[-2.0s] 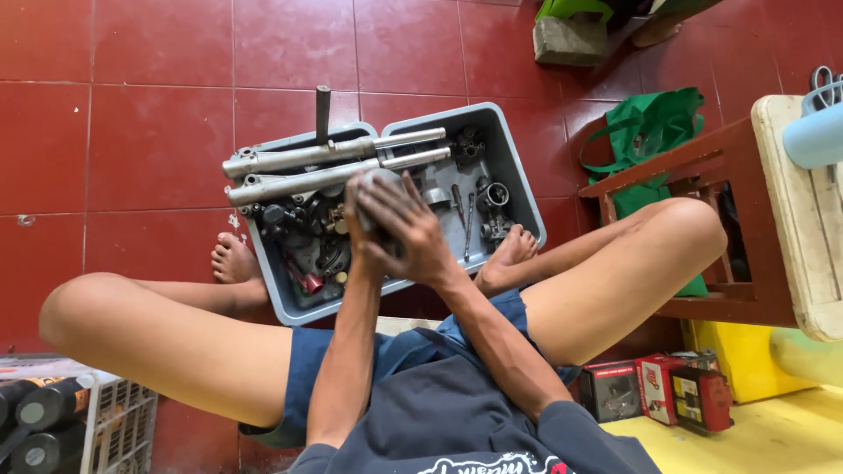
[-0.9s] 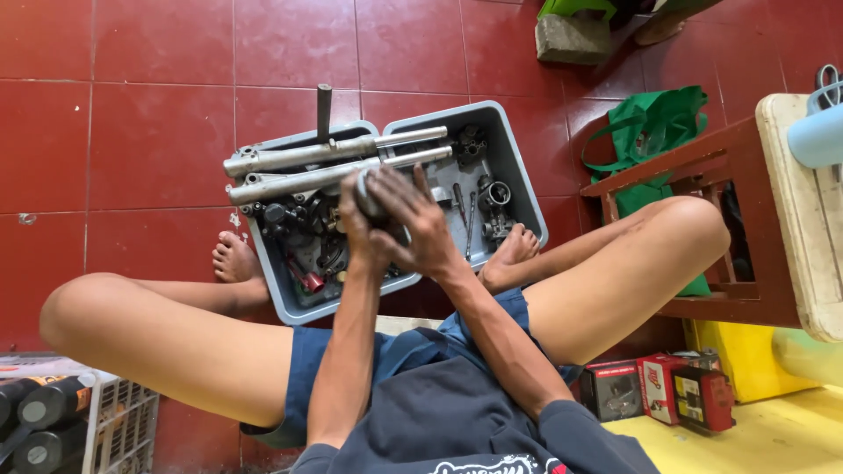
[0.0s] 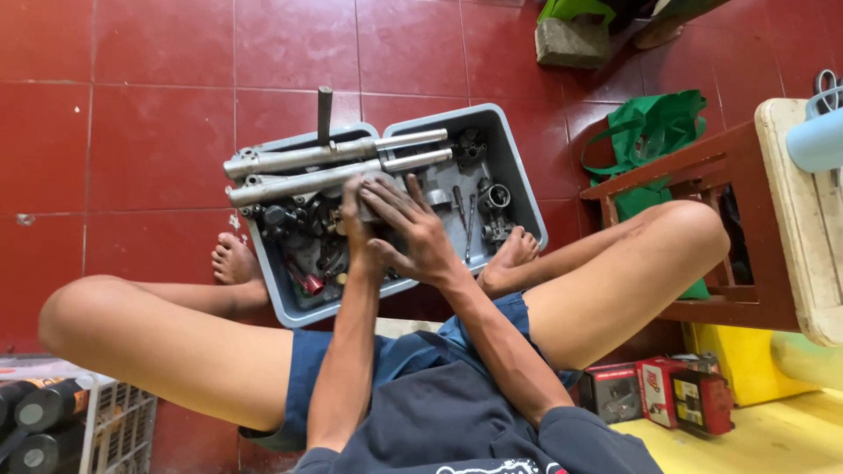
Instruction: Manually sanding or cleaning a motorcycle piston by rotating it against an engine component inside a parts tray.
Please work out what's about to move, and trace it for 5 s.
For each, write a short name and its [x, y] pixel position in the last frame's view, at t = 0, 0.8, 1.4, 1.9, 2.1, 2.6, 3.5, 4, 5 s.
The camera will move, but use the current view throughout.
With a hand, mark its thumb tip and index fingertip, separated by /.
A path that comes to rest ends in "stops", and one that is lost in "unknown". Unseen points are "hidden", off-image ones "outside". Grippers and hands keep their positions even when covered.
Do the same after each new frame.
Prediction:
gray metal piston: [375, 198] [378, 203] [369, 196] [375, 203] [387, 204] [380, 201] [392, 200] [376, 197] [384, 205]
right hand: [368, 232]/[367, 187] [369, 228]/[367, 184] [369, 245]/[367, 194] [366, 236]/[366, 191] [376, 223]/[377, 178] [379, 222]/[380, 178] [377, 214]/[377, 170] [399, 206]/[386, 176] [393, 206]/[370, 181]

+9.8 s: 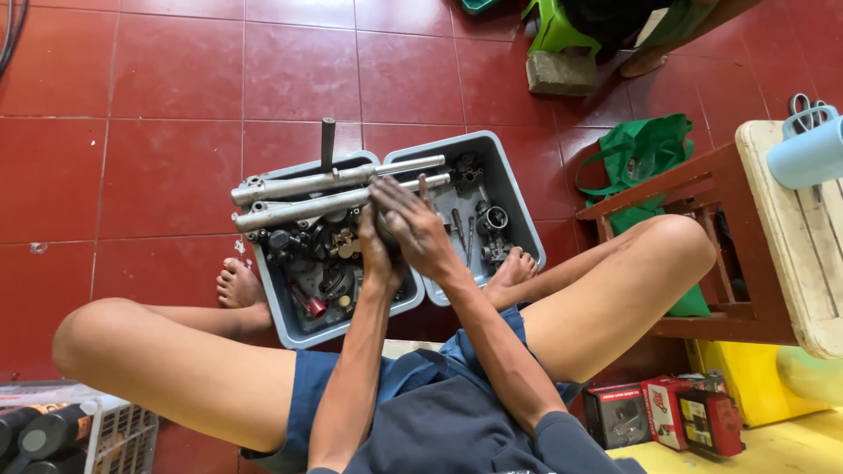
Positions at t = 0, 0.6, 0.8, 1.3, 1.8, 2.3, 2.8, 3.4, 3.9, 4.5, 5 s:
left hand: [369, 192]/[390, 196] [374, 200]/[396, 203] [354, 191]/[378, 194] [363, 190]/[390, 192] [366, 193]/[388, 196] [357, 193]/[378, 195] [364, 190]/[390, 192] [365, 190]/[385, 195] [373, 197]/[398, 213] [374, 197]/[396, 200] [361, 192]/[381, 196]

